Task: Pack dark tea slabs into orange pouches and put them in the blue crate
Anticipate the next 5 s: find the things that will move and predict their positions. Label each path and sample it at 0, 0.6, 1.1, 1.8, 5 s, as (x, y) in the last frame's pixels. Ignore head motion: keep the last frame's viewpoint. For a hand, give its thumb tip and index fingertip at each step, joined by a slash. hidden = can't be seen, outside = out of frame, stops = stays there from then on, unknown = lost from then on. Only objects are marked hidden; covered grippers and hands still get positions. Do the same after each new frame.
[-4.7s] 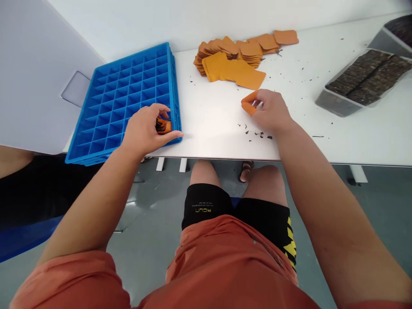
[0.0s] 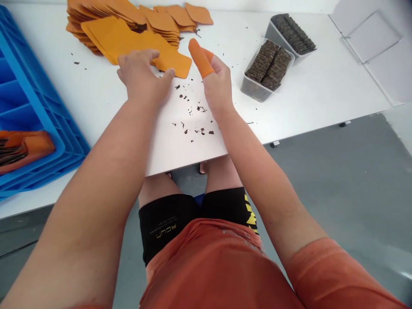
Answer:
orange pouch: (174, 63) (186, 92) (184, 78) (178, 49) (178, 76)
left hand: (172, 77)/(164, 63) (185, 86)/(166, 79) unknown
right hand: (191, 49)/(184, 50) (195, 63)/(199, 63) (194, 65)/(198, 63) (194, 60)/(195, 59) (189, 77)/(196, 79)

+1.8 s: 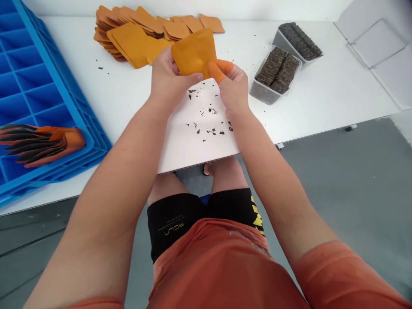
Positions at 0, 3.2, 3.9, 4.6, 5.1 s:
orange pouch: (194, 54) (193, 79) (194, 72) (203, 62) (205, 62)
left hand: (198, 81)/(190, 53) (191, 57)/(183, 56) (181, 43)/(185, 71) (205, 47)/(189, 63) (204, 48)/(191, 64)
right hand: (208, 64)/(208, 64) (203, 79)/(210, 81) (203, 78)/(212, 77) (209, 82)/(213, 67) (206, 80)/(206, 68)

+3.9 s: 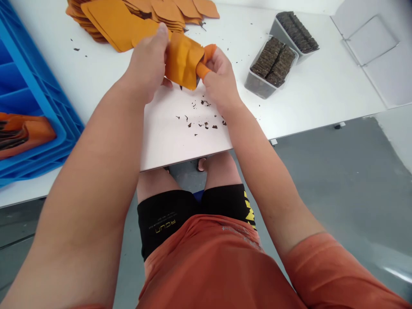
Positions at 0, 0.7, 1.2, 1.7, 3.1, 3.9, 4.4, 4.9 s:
orange pouch: (184, 60) (194, 48) (195, 48) (204, 53) (202, 60) (204, 64) (205, 74) (186, 58)
left hand: (169, 25)/(176, 59) (195, 28)/(178, 48) (194, 30)/(180, 50) (189, 40)/(180, 59) (190, 44)/(172, 67) (198, 47)/(168, 71) (203, 103)/(211, 54) (201, 92)/(186, 50)
right hand: (194, 67)/(204, 66) (201, 71)/(205, 55) (197, 69)/(197, 56) (195, 65)/(201, 61) unknown

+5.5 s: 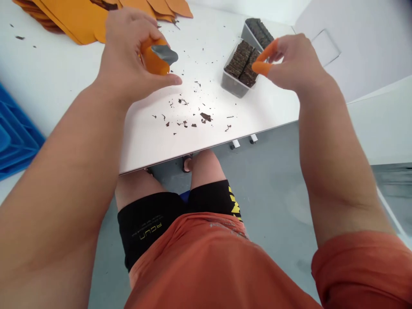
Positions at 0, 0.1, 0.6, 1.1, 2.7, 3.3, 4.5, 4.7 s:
orange pouch: (158, 58) (159, 57) (162, 58) (156, 52) (152, 51) (153, 55) outside outside
dark tea slab: hidden hidden (259, 71) (167, 48) (148, 40) hidden hidden hidden
left hand: (178, 87)/(171, 50) (178, 88)/(168, 50) (181, 93)/(168, 53) (177, 87)/(158, 36) (176, 71)/(158, 55) (174, 75)/(156, 56) outside outside
right hand: (255, 70)/(257, 67) (256, 86)/(257, 76) (253, 80)/(263, 74) (182, 50)/(192, 69) (165, 76)/(159, 49) (165, 72)/(162, 52) (157, 72)/(150, 65) (147, 91)/(143, 82)

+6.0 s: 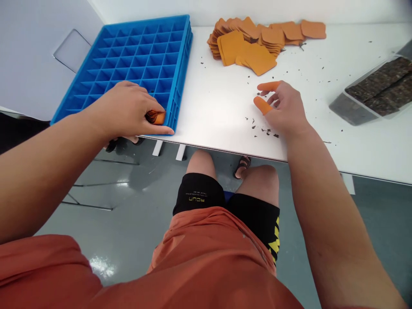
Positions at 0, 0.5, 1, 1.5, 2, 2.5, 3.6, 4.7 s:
orange pouch: (154, 114) (147, 118) (140, 123) (152, 115) (173, 93) (171, 83) hidden hidden
orange pouch: (260, 59) (260, 59) (260, 59) (260, 59) (260, 59) (260, 59) (264, 57) (278, 63)
right hand: (256, 102)/(258, 90) (252, 100)/(256, 91) (255, 103)/(258, 93) (259, 104)/(259, 92) (260, 100)/(260, 89) (259, 100)/(259, 88) (283, 73)/(290, 63) (283, 94)/(291, 72)

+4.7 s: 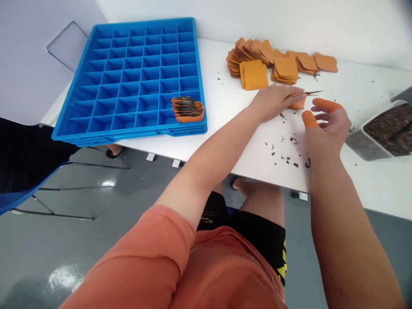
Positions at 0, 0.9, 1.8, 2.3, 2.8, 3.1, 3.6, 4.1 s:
orange pouch: (305, 94) (297, 95) (313, 105) (311, 102) (307, 116) (308, 113) (311, 112) (310, 108)
orange pouch: (298, 103) (300, 127) stops
left hand: (305, 94)/(306, 99) (315, 69)/(293, 88) (314, 125)/(312, 108) (324, 114)/(320, 95) (324, 129)/(318, 112) (318, 130)/(313, 109) (315, 133)/(316, 110) (311, 131)/(312, 103)
right hand: (302, 121)/(313, 102) (313, 104)/(320, 95) (340, 99)/(311, 118) (318, 96)/(312, 115) (303, 107)/(311, 102) (314, 110)/(330, 101) (388, 142)/outside unknown

